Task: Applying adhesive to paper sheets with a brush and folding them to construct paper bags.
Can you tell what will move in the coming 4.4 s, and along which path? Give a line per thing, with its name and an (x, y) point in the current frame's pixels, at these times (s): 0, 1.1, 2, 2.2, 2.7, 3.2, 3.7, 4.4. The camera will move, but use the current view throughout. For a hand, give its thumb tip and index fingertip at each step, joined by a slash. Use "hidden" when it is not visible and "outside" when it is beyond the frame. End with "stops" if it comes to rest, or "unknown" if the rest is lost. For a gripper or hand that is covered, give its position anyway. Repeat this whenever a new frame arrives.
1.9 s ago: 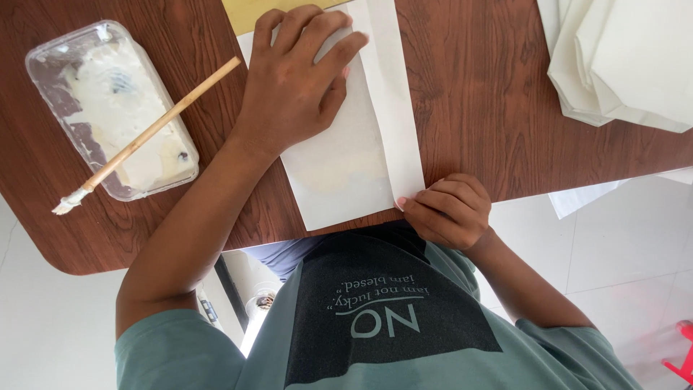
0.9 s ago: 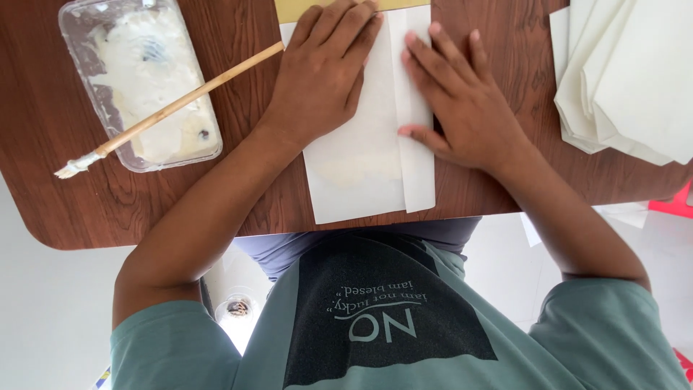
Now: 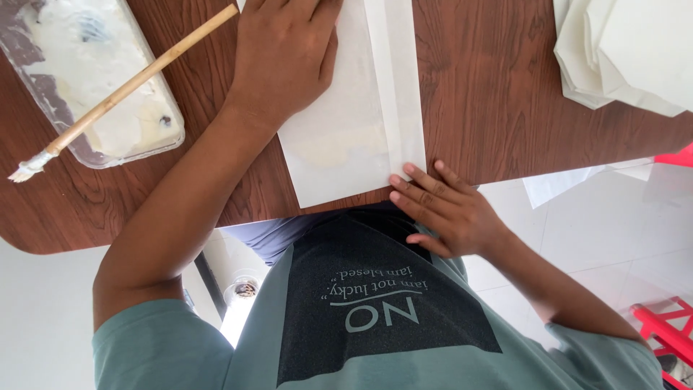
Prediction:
left hand: (321, 12)/outside (347, 181)/(369, 157) (354, 188)/(355, 161) (328, 193)/(358, 171) (342, 188)/(351, 163) (356, 198)/(346, 174) (310, 173)/(329, 151) (344, 177)/(345, 130)
right hand: (407, 237)/(393, 193) (434, 121)/(435, 98) (441, 128)/(440, 104) (442, 128)/(440, 105) (387, 193)/(395, 172) (380, 190)/(382, 191) (419, 157)/(412, 144) (406, 122)/(418, 121)

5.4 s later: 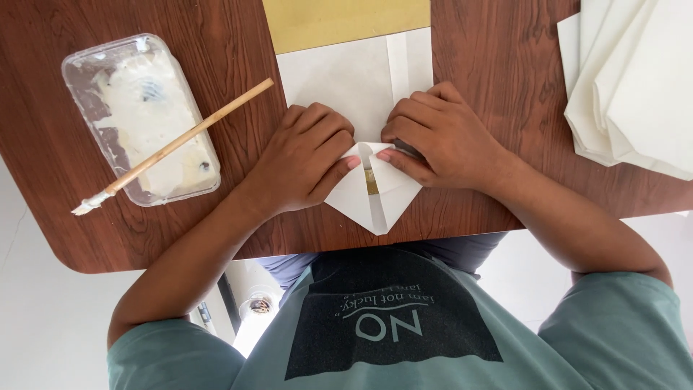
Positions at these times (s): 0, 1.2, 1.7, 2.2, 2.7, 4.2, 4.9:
left hand: (356, 157)/(345, 151) (364, 124)/(350, 125) (378, 117)/(352, 120) (352, 134)/(341, 135) (358, 124)/(343, 121) (357, 151)/(335, 138) (333, 147)/(322, 149)
right hand: (379, 152)/(389, 137) (382, 130)/(404, 136) (398, 144)/(411, 133) (388, 146)/(405, 138) (386, 140)/(372, 121) (383, 153)/(401, 125) (394, 141)/(407, 135)

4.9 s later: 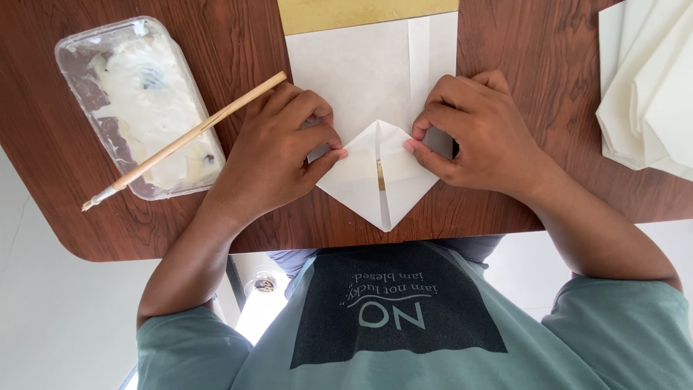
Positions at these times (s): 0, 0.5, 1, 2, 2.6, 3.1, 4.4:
left hand: (342, 148)/(331, 149) (343, 146)/(336, 147) (344, 143)/(342, 149) (332, 152)/(344, 150) (321, 185)/(350, 163) (316, 195)/(358, 174) (357, 162)/(365, 113)
right hand: (407, 141)/(421, 135) (397, 143)/(421, 135) (407, 141)/(417, 132) (379, 169)/(373, 173) (382, 204)/(377, 173) (386, 206)/(382, 178) (396, 161)/(390, 123)

